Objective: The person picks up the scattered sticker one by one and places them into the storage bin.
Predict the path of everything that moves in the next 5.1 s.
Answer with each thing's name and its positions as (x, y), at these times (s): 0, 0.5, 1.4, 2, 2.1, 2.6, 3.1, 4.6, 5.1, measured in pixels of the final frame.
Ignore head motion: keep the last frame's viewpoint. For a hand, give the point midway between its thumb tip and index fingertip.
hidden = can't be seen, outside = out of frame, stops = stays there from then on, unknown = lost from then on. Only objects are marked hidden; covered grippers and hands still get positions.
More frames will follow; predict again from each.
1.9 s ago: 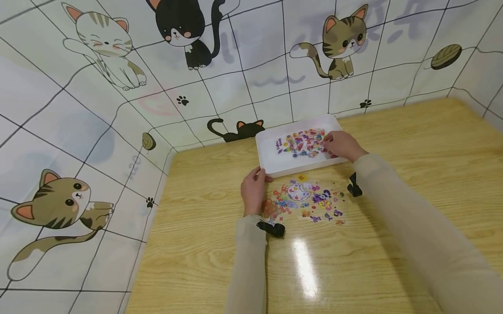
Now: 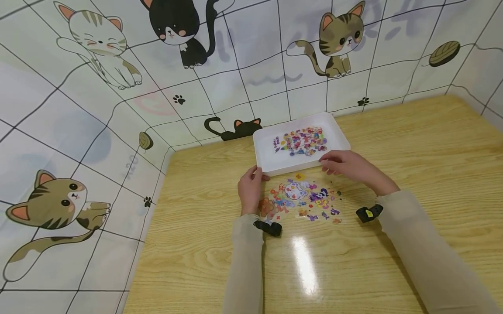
right hand: (324, 162) (330, 166) (340, 174) (341, 184) (341, 186) (341, 189) (344, 190) (344, 182) (348, 181)

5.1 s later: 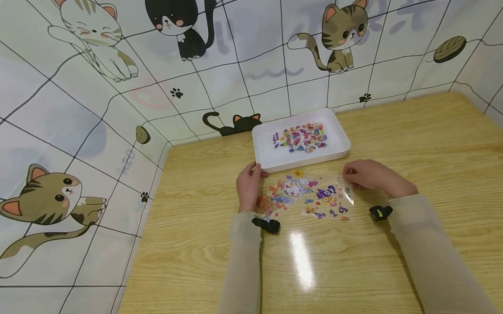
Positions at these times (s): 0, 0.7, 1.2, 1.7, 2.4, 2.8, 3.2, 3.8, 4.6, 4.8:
clear sticker sheet with small purple and multicolored stickers: (327, 198) (333, 195) (337, 193) (342, 191) (345, 188) (346, 185) (340, 185) (327, 182) (302, 170) (300, 158)
right hand: (348, 179) (354, 175) (359, 172) (365, 169) (368, 166) (370, 165) (364, 166) (354, 165) (335, 159) (333, 158)

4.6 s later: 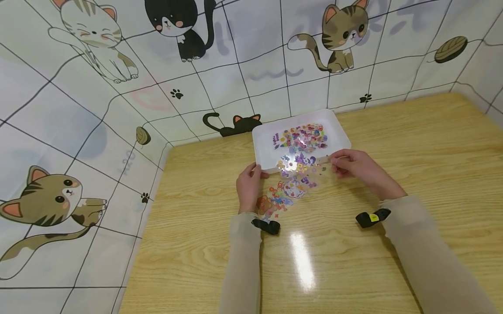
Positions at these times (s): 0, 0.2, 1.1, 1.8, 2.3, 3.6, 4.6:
clear sticker sheet with small purple and multicolored stickers: (303, 171) (300, 159) (308, 140) (308, 132) (309, 132) (310, 136) (308, 137)
right hand: (335, 160) (333, 159) (336, 147) (335, 132) (335, 130) (333, 133) (332, 135)

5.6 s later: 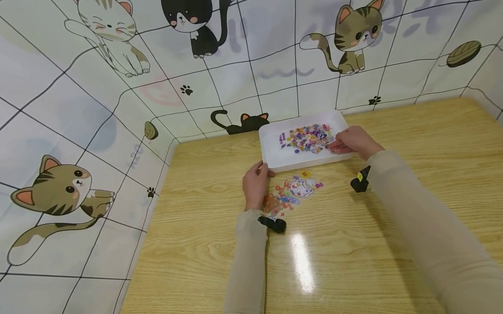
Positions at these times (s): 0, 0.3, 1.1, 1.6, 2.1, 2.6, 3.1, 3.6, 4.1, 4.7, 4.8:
right hand: (341, 137) (341, 136) (338, 135) (337, 135) (332, 142) (330, 149) (328, 151) (320, 163) (313, 169) (311, 178) (312, 180)

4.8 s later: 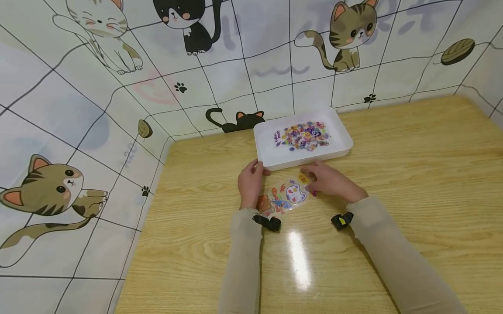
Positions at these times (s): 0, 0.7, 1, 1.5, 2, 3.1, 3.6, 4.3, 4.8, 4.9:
clear sticker sheet with bear and rabbit stickers: (287, 195) (288, 196) (287, 196) (288, 194) (288, 192) (290, 189) (291, 184) (292, 182) stops
right hand: (307, 179) (309, 184) (308, 183) (310, 180) (311, 182) (316, 178) (320, 174) (323, 171) (324, 167) (324, 165)

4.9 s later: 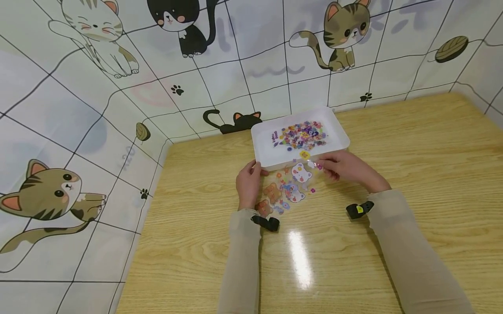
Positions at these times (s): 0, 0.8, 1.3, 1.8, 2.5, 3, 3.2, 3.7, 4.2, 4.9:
clear sticker sheet with bear and rabbit stickers: (292, 179) (296, 175) (296, 172) (299, 170) (302, 162) (304, 159) (303, 156) (302, 147) (304, 142) (302, 137)
right hand: (321, 164) (327, 160) (327, 158) (331, 156) (338, 151) (339, 150) (337, 150) (335, 146) (337, 141) (334, 136)

